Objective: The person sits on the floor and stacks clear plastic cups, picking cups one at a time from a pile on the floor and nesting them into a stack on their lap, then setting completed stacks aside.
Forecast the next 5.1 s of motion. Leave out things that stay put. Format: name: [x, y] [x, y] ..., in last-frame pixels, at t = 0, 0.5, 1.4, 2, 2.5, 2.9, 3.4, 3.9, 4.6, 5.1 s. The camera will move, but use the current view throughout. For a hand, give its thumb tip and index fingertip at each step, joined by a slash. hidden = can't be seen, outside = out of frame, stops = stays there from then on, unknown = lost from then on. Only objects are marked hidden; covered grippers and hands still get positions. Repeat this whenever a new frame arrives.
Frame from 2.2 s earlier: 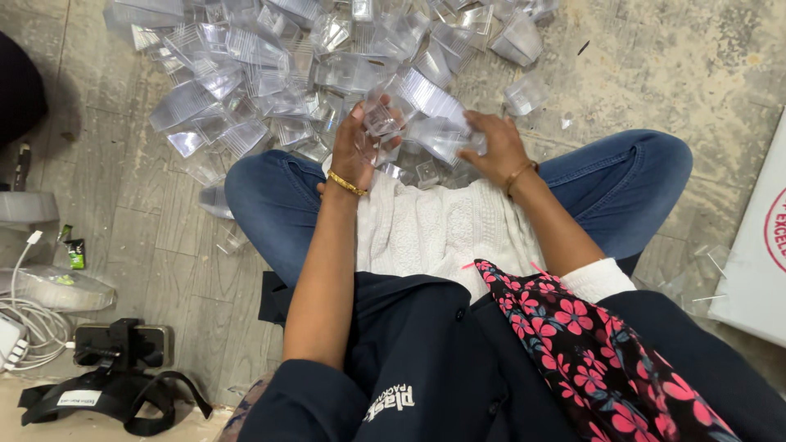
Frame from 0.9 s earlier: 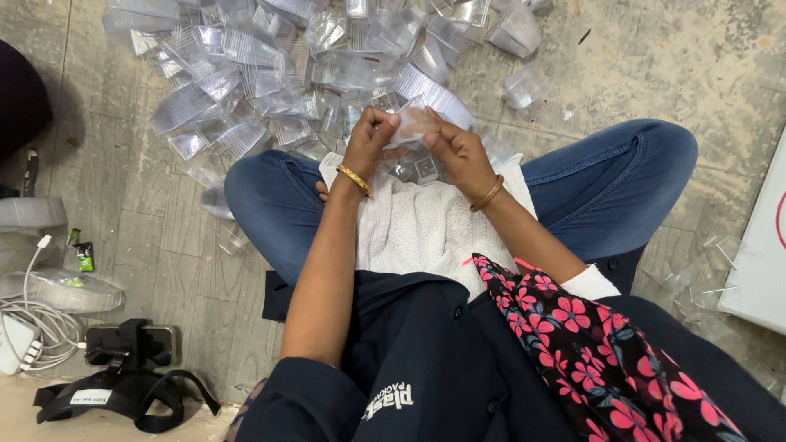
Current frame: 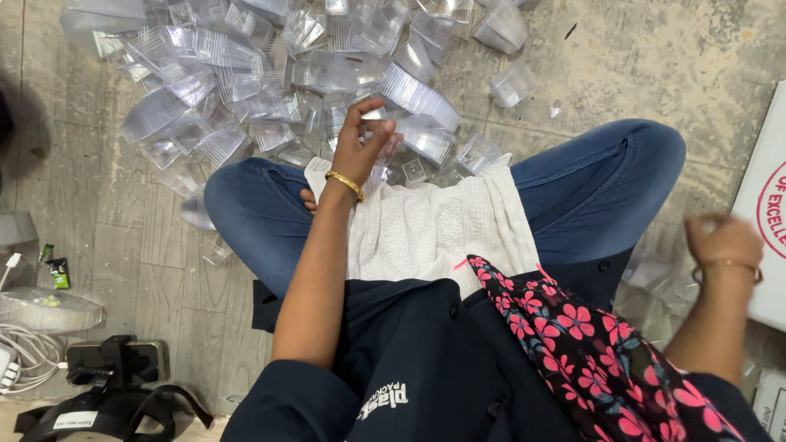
short stack of clear plastic cups: [425, 138] [414, 130] [432, 160] [524, 92] [526, 59] [501, 87] [501, 87] [501, 87] [524, 86] [531, 83]
clear plastic cup: [378, 130] [377, 129] [398, 169] [406, 139] [393, 141] [391, 144] [396, 153] [400, 176] [399, 145] [401, 149]
clear plastic cup: [478, 153] [478, 153] [478, 153] [478, 153] [478, 153] [480, 149] [483, 119] [438, 149] [405, 130] [425, 136]
left hand: [390, 125]/[381, 103] [378, 116]/[374, 95] [415, 155]/[415, 153] [409, 146]/[405, 125] [388, 121]/[384, 120] [390, 130]/[390, 126] [402, 135]/[405, 118] [413, 158]/[430, 127] [391, 146]/[412, 106] [399, 152]/[407, 114]
right hand: [688, 218]/[702, 215] [413, 155]/[427, 95] [444, 186]/[443, 135] [515, 116]/[545, 64] [512, 75]/[539, 32] [499, 133]/[489, 128] [483, 112]/[474, 100] [452, 139]/[445, 128] [537, 69]/[544, 63] [437, 154]/[427, 137]

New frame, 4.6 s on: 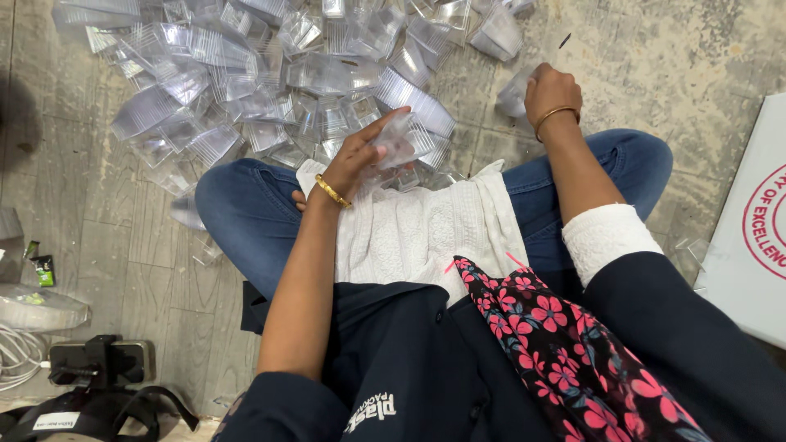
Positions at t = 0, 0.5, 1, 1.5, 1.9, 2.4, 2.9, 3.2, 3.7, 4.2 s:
short stack of clear plastic cups: [516, 95] [521, 93] [521, 93] [521, 93] [521, 93] [521, 93] [521, 93] [521, 93] [521, 93] [536, 64]
clear plastic cup: [391, 150] [393, 154] [374, 147] [384, 160] [393, 163] [415, 141] [395, 132] [411, 136] [431, 141] hidden
clear plastic cup: [394, 139] [412, 144] [450, 127] [458, 127] [462, 128] [455, 137] [485, 125] [469, 130] [452, 137] hidden
left hand: [383, 151]/[404, 112] [392, 157]/[400, 120] [373, 124]/[375, 117] [337, 126]/[402, 120] [366, 131]/[406, 125] [408, 143]/[405, 133] [380, 140]/[374, 135] [394, 144]/[392, 142] [417, 148]/[412, 145] [405, 130]/[391, 113]
right hand: [529, 78]/[536, 72] [429, 160]/[419, 143] [470, 143]/[463, 124] [473, 143]/[470, 127] [479, 141]/[473, 126] [473, 152]/[466, 136] [506, 139]/[498, 124] [488, 147]/[479, 132] [469, 154]/[460, 139] [529, 92]/[531, 75]

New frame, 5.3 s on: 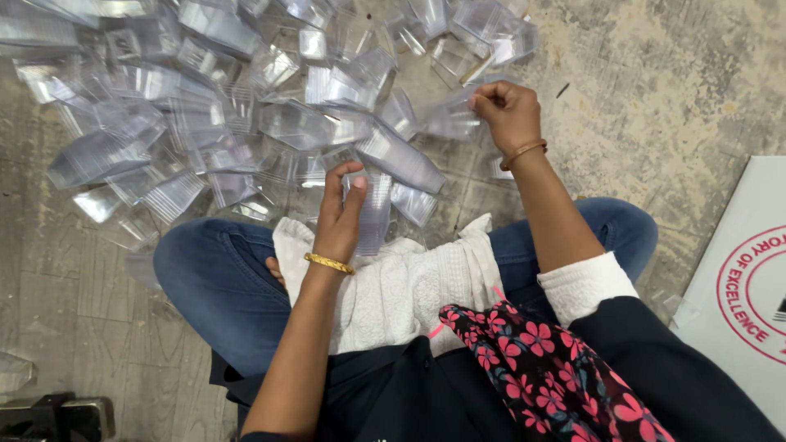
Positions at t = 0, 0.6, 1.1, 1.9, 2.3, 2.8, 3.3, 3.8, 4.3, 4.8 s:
short stack of clear plastic cups: [371, 211] [400, 223] [429, 234] [399, 232] [409, 257] [371, 295] [392, 278] [427, 227] [591, 104] [736, 3]
short stack of clear plastic cups: [450, 115] [473, 125] [446, 195] hidden hidden hidden hidden hidden hidden hidden
short stack of clear plastic cups: [496, 93] [496, 93] [496, 93] [492, 112] [433, 201] hidden hidden hidden hidden hidden
clear plastic cup: hidden hidden hidden hidden [466, 110] [467, 105] [418, 180] hidden hidden hidden
left hand: [361, 180]/[363, 166] [397, 186]/[394, 172] [431, 194]/[431, 159] [387, 176]/[390, 156] [412, 193]/[419, 153] [344, 178]/[381, 155] [363, 177]/[390, 149] [417, 185]/[369, 113] [309, 177]/[282, 144] [319, 159]/[307, 137]
right hand: [475, 98]/[475, 95] [484, 124]/[481, 119] [454, 171]/[444, 160] [525, 99]/[522, 103] [442, 167]/[437, 168] [482, 109]/[481, 103] [445, 185]/[416, 160] [417, 216]/[429, 152] [577, 102]/[618, 79] [454, 140]/[442, 100]

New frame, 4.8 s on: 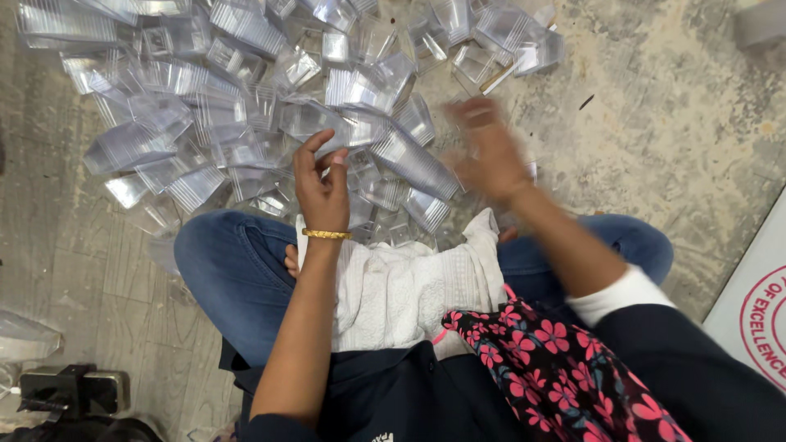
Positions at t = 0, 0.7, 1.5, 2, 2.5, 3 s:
long stack of clear plastic cups: [414, 161] [430, 180] [432, 240] [425, 246] [416, 238] [387, 241]
clear plastic cup: hidden hidden hidden hidden [439, 201] [477, 162]
left hand: [339, 159]/[328, 136] [382, 171]/[373, 136] [438, 227]/[424, 177] [424, 213]/[430, 170] [435, 215]/[413, 180] [401, 208]/[390, 188]
right hand: [474, 146]/[465, 105] [429, 191]/[450, 114] [472, 232]/[458, 176] [474, 239]/[465, 181] [466, 226]/[460, 201] [494, 182]/[496, 170]

